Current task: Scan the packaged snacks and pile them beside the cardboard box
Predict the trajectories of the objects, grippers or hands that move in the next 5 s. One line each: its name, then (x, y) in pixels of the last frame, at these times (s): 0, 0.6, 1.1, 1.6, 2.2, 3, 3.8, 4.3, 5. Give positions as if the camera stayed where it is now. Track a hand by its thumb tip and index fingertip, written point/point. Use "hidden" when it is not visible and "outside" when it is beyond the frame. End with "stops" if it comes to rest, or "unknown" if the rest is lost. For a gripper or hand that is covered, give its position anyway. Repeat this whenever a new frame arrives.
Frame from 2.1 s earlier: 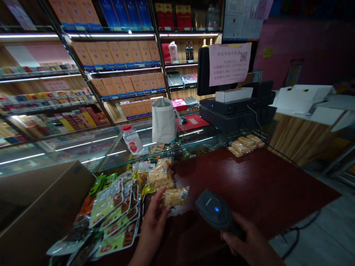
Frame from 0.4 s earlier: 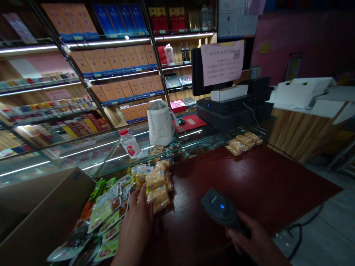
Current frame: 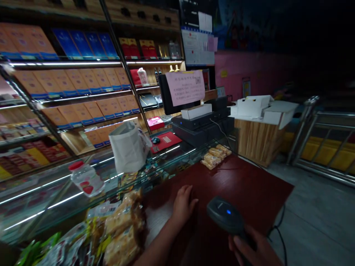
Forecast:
dark gray barcode scanner: (226, 215) (232, 210) (237, 207) (211, 223) (200, 229) hidden (187, 244) (189, 223) hidden
yellow snack in clear wrapper: (210, 160) (211, 157) (185, 217) (174, 242) (163, 229) (164, 229) (153, 231) (119, 228) (123, 233)
left hand: (195, 200)/(194, 186) (215, 163)/(204, 149) (191, 229)/(180, 199) (164, 256)/(165, 232) (153, 238)/(150, 223) (149, 243)/(147, 229) (137, 248)/(134, 234) (105, 246)/(103, 239) (101, 265)/(103, 255)

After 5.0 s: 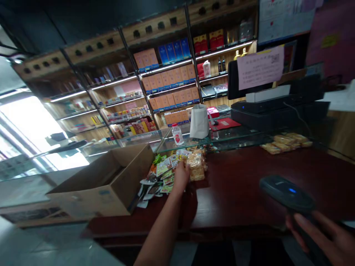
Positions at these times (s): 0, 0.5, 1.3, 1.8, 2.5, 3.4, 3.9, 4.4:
dark gray barcode scanner: hidden hidden (278, 141) (259, 123) (250, 126) (322, 90) (242, 152) (249, 155)
yellow snack in clear wrapper: (271, 149) (271, 149) (271, 149) (253, 157) (225, 170) (227, 162) (221, 161) (221, 160)
left hand: (187, 165)/(187, 163) (200, 173)/(199, 166) (265, 151)/(263, 142) unknown

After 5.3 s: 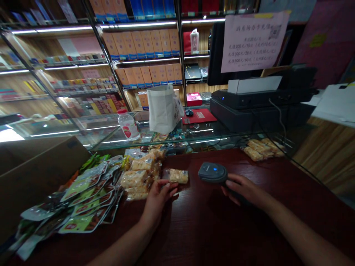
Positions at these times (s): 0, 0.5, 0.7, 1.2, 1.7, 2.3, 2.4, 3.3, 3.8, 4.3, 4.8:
dark gray barcode scanner: (214, 174) (217, 168) (219, 166) (229, 153) (299, 137) (267, 140) (253, 143) (222, 168) (217, 177) (217, 180) (220, 173)
yellow snack in clear wrapper: (178, 176) (178, 173) (175, 164) (173, 159) stops
yellow snack in clear wrapper: (253, 154) (253, 154) (253, 154) (253, 154) (257, 143) (210, 171) (199, 180) (179, 172) (176, 171) stops
left hand: (172, 182)/(167, 182) (190, 200)/(188, 181) (190, 183)/(184, 168) (199, 178)/(197, 163) (260, 152)/(252, 136) (214, 179)/(208, 158) (201, 190)/(195, 167) (176, 179)/(171, 169) (171, 176)/(168, 167) (171, 176)/(167, 167) (171, 176)/(165, 164)
right hand: (224, 182)/(224, 191) (228, 178)/(225, 185) (229, 176)/(226, 182) (243, 162)/(233, 167) (313, 147)/(278, 146) (280, 148)/(257, 150) (265, 153)/(247, 156) (233, 176)/(228, 187) (228, 186)/(224, 193) (229, 189)/(225, 196) (232, 182)/(227, 192)

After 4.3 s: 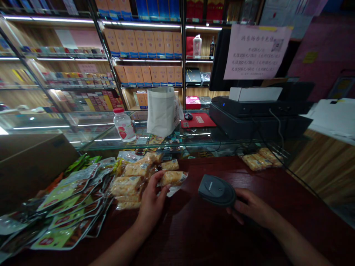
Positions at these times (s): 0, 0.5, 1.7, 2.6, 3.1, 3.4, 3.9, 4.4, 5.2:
dark gray barcode scanner: (217, 191) (221, 184) (307, 152) (292, 153) (237, 167) (229, 174) (220, 192) (216, 199) (214, 195)
yellow snack in clear wrapper: (252, 163) (252, 163) (252, 163) (221, 194) (188, 225) (183, 212) (175, 193) (174, 190) (174, 194)
left hand: (168, 184)/(164, 174) (168, 184)/(162, 170) (240, 180)/(238, 161) (228, 207)/(220, 184) (190, 234)/(185, 204) (184, 219)/(179, 209) (170, 197)/(165, 188) stops
right hand: (231, 203)/(226, 209) (235, 196)/(228, 205) (327, 161)/(283, 157) (311, 161)/(274, 158) (250, 173)/(234, 183) (242, 182)/(232, 193) (235, 204)/(226, 210) (230, 209)/(224, 215) (229, 207)/(224, 212)

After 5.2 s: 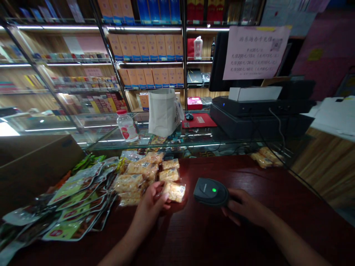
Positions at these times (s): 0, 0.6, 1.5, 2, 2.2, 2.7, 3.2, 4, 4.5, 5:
dark gray barcode scanner: (211, 193) (214, 189) (328, 152) (335, 149) (338, 149) (324, 149) (250, 159) hidden hidden (207, 250)
yellow snack in clear wrapper: (174, 192) (172, 193) (166, 184) stops
yellow snack in clear wrapper: (262, 160) (262, 160) (262, 160) (263, 152) (265, 151) (245, 172) (177, 197) (162, 191) (170, 194) (168, 194)
left hand: (169, 192)/(164, 184) (167, 200)/(173, 194) (224, 194)/(230, 181) (266, 161)/(253, 146) (265, 161)/(255, 148) (251, 183)/(238, 161) (186, 208)/(174, 181) (154, 196)/(158, 181) (159, 197)/(161, 184) (158, 195)/(159, 180)
right hand: (225, 204)/(221, 209) (227, 200)/(223, 207) (353, 165)/(299, 158) outside/(305, 153) outside/(307, 153) (345, 160)/(297, 154) (263, 168)/(242, 171) unknown

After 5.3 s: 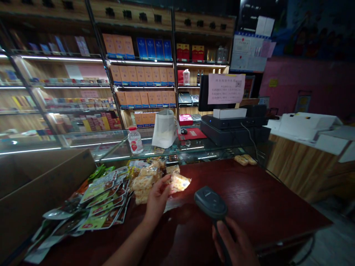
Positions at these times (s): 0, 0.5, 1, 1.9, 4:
dark gray barcode scanner: (211, 204) (213, 206) (210, 207) (211, 200) (267, 189)
yellow snack in clear wrapper: (179, 183) (179, 182) (179, 181) (174, 171) (179, 168)
left hand: (172, 185)/(170, 177) (172, 184)/(170, 176) (173, 183)/(170, 176) (169, 171)/(167, 166) (242, 165)/(233, 155)
right hand: (219, 218)/(215, 238) (223, 222)/(219, 242) (219, 223)/(213, 237) (217, 213)/(212, 229) (269, 196)/(251, 193)

